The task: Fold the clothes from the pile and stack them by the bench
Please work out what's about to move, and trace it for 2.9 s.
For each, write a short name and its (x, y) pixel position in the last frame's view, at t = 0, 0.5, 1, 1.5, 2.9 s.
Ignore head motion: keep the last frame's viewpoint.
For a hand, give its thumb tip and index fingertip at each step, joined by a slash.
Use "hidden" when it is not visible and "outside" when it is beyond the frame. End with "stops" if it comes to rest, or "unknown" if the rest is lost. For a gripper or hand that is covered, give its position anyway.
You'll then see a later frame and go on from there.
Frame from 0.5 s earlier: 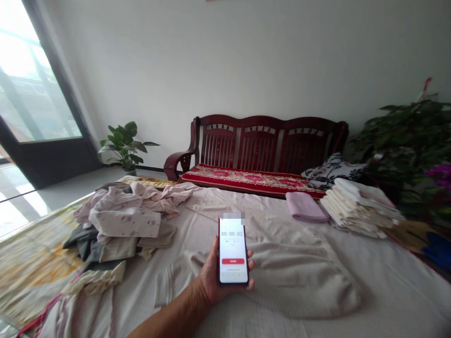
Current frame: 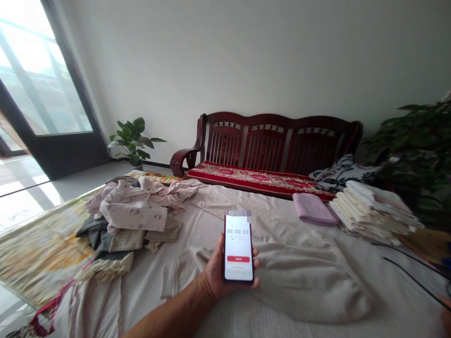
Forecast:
smartphone: (238, 248) (239, 247) (241, 248) (248, 256) (268, 267)
left hand: (224, 232)/(251, 244) (226, 232)/(252, 244) (230, 232)/(255, 241) (238, 235)/(264, 251) (279, 313)/(249, 249)

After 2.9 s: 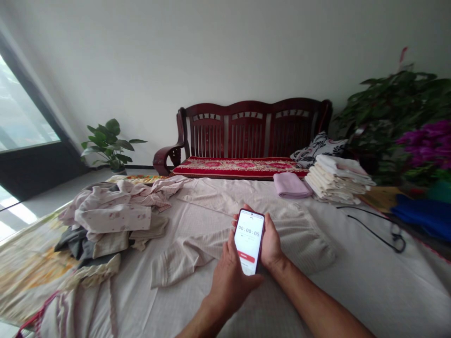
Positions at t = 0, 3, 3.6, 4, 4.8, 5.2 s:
cream ribbed pants: (282, 237) (282, 237) (282, 237) (282, 237) (245, 238) (251, 237)
right hand: (264, 213)/(246, 206) (246, 224)/(241, 218) (246, 224)/(244, 220) (248, 224)/(245, 218) (267, 216)/(265, 210) (310, 211)/(311, 208)

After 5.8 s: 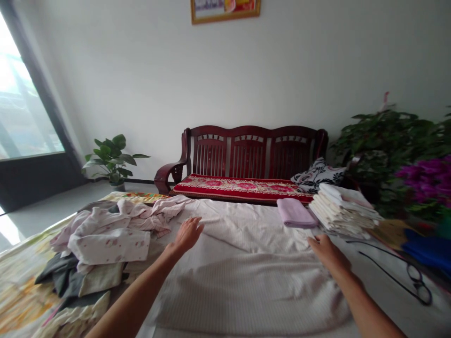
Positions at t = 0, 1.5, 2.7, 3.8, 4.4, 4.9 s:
cream ribbed pants: (257, 268) (265, 267) (265, 267) (265, 267) (260, 258) (265, 260)
left hand: (201, 225)/(201, 218) (241, 313)/(250, 280) (191, 293)/(198, 266) (280, 298)/(287, 279) outside/(328, 311) outside/(326, 310)
right hand: (308, 235)/(312, 240) (308, 272)/(309, 255) (318, 274)/(315, 260) (315, 234)/(310, 234) (298, 228)/(300, 228) (310, 238)/(307, 231)

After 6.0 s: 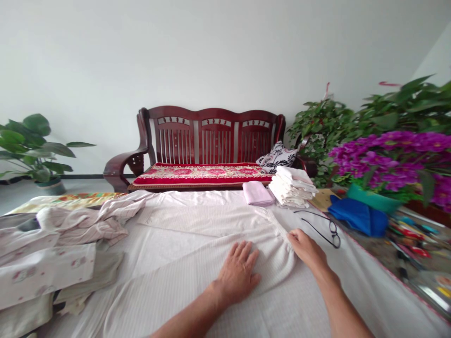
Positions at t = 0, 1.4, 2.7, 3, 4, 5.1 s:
left hand: (259, 278)/(259, 252) (209, 331)/(218, 281) (194, 219)/(191, 208) (167, 216)/(163, 208) (160, 216)/(156, 209) (146, 214)/(150, 212)
right hand: (290, 234)/(290, 238) (260, 245)/(260, 229) (228, 223)/(227, 212) (239, 220)/(240, 210) (262, 214)/(262, 210) (272, 214)/(273, 210)

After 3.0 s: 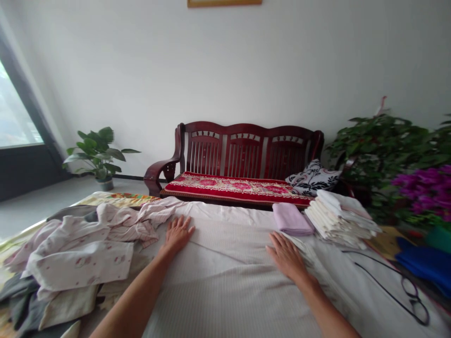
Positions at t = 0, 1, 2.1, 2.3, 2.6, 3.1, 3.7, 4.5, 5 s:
cream ribbed pants: (247, 270) (247, 270) (247, 272) (245, 271) (244, 272) (247, 284) (246, 309) (252, 320) (251, 320)
left hand: (193, 227)/(190, 218) (187, 226)/(183, 218) (174, 222)/(178, 220) (175, 222)/(178, 217) (173, 220)/(177, 216) (150, 243)/(153, 238) (114, 320)/(115, 321) (140, 315)/(150, 299) (143, 305)/(148, 300)
right hand: (269, 247)/(269, 235) (298, 245)/(297, 240) (310, 248)/(311, 243) stops

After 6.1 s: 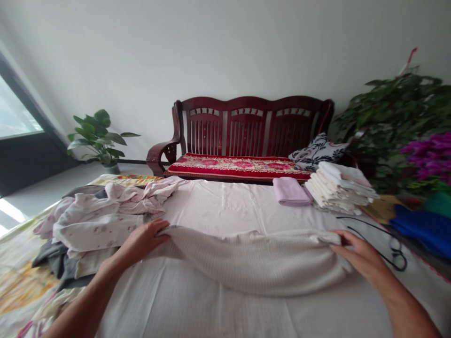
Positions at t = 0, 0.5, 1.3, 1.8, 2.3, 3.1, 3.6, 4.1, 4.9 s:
cream ribbed pants: (254, 262) (264, 241) (259, 232) (254, 233) (253, 232) (256, 234) stops
left hand: (168, 234)/(168, 235) (174, 231)/(182, 227) (174, 224)/(182, 218) (244, 259)/(246, 254) (264, 258)/(267, 260) (250, 237)/(250, 220) (205, 222)/(203, 208) (195, 220)/(194, 208) (181, 216)/(182, 208)
right hand: (332, 243)/(329, 234) (345, 247)/(344, 237) (336, 231)/(340, 224) (322, 230)/(330, 230) (322, 226)/(327, 221) (279, 229)/(280, 218) (287, 228)/(290, 217) (301, 227)/(302, 218) (308, 225)/(310, 217)

